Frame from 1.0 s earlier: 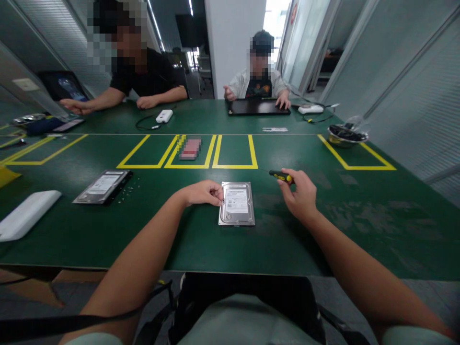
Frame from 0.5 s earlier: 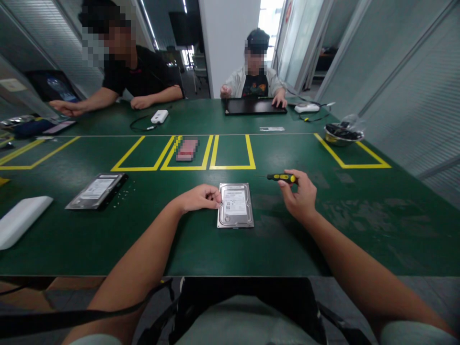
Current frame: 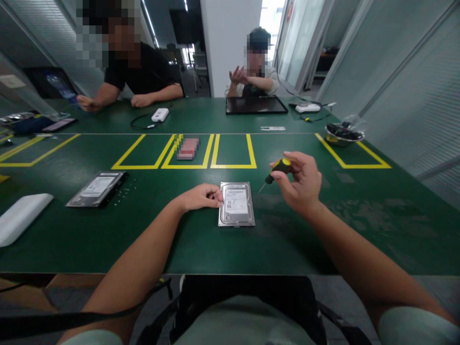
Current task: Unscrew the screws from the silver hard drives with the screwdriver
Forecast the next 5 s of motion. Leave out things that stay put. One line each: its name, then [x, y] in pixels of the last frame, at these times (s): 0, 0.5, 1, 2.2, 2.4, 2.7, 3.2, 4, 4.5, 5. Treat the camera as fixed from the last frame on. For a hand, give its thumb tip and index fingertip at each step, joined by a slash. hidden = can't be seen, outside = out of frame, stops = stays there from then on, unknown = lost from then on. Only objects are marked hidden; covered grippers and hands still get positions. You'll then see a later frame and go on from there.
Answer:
black and yellow screwdriver: [275, 172] [253, 158] [232, 173] [226, 177] [226, 177] [226, 178] [224, 180] [222, 180] stops
right hand: [271, 174]/[283, 155] [248, 146]/[255, 126] [229, 167]/[234, 155] [225, 172]/[228, 162] [225, 172]/[227, 164] [224, 173]/[226, 165] [225, 173]/[222, 168] [221, 178]/[217, 173] [225, 176]/[215, 173] [228, 175]/[213, 169]

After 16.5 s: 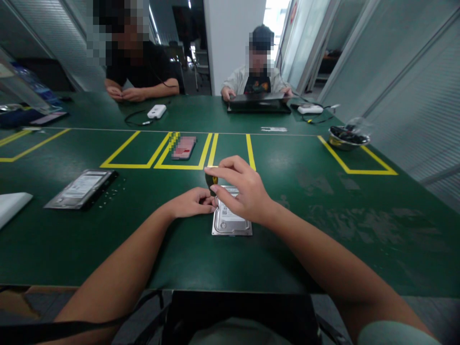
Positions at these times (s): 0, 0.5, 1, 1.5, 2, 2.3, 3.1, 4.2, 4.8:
right hand: [218, 185]/[206, 172] [215, 185]/[210, 179] [214, 184]/[213, 179] [214, 184]/[213, 177] [217, 183]/[212, 176] [217, 182]/[210, 176] [221, 181]/[209, 176] [214, 186]/[211, 180] [214, 185]/[215, 179]

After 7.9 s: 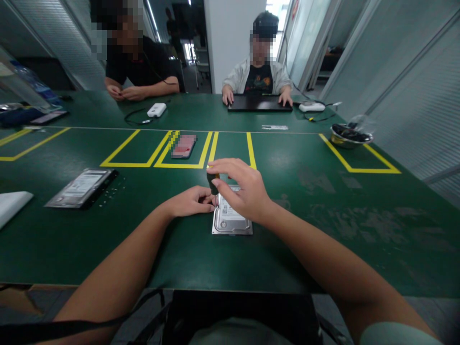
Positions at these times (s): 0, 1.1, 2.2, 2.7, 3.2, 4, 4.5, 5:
black and yellow screwdriver: [213, 184] [219, 182] [216, 185] [214, 185] [215, 183] [216, 182] [215, 183] [237, 171]
left hand: [216, 209]/[207, 207] [216, 209]/[208, 208] [216, 208]/[207, 207] [217, 208]/[206, 206] [216, 208]/[209, 207] [216, 208]/[211, 207] [217, 209]/[211, 206] [217, 210]/[217, 207]
right hand: [219, 180]/[208, 174] [213, 183]/[211, 176] [215, 181]/[210, 176] [217, 182]/[209, 178] [214, 185]/[209, 177] [214, 186]/[207, 175] [215, 185]/[209, 168] [229, 165]/[226, 153]

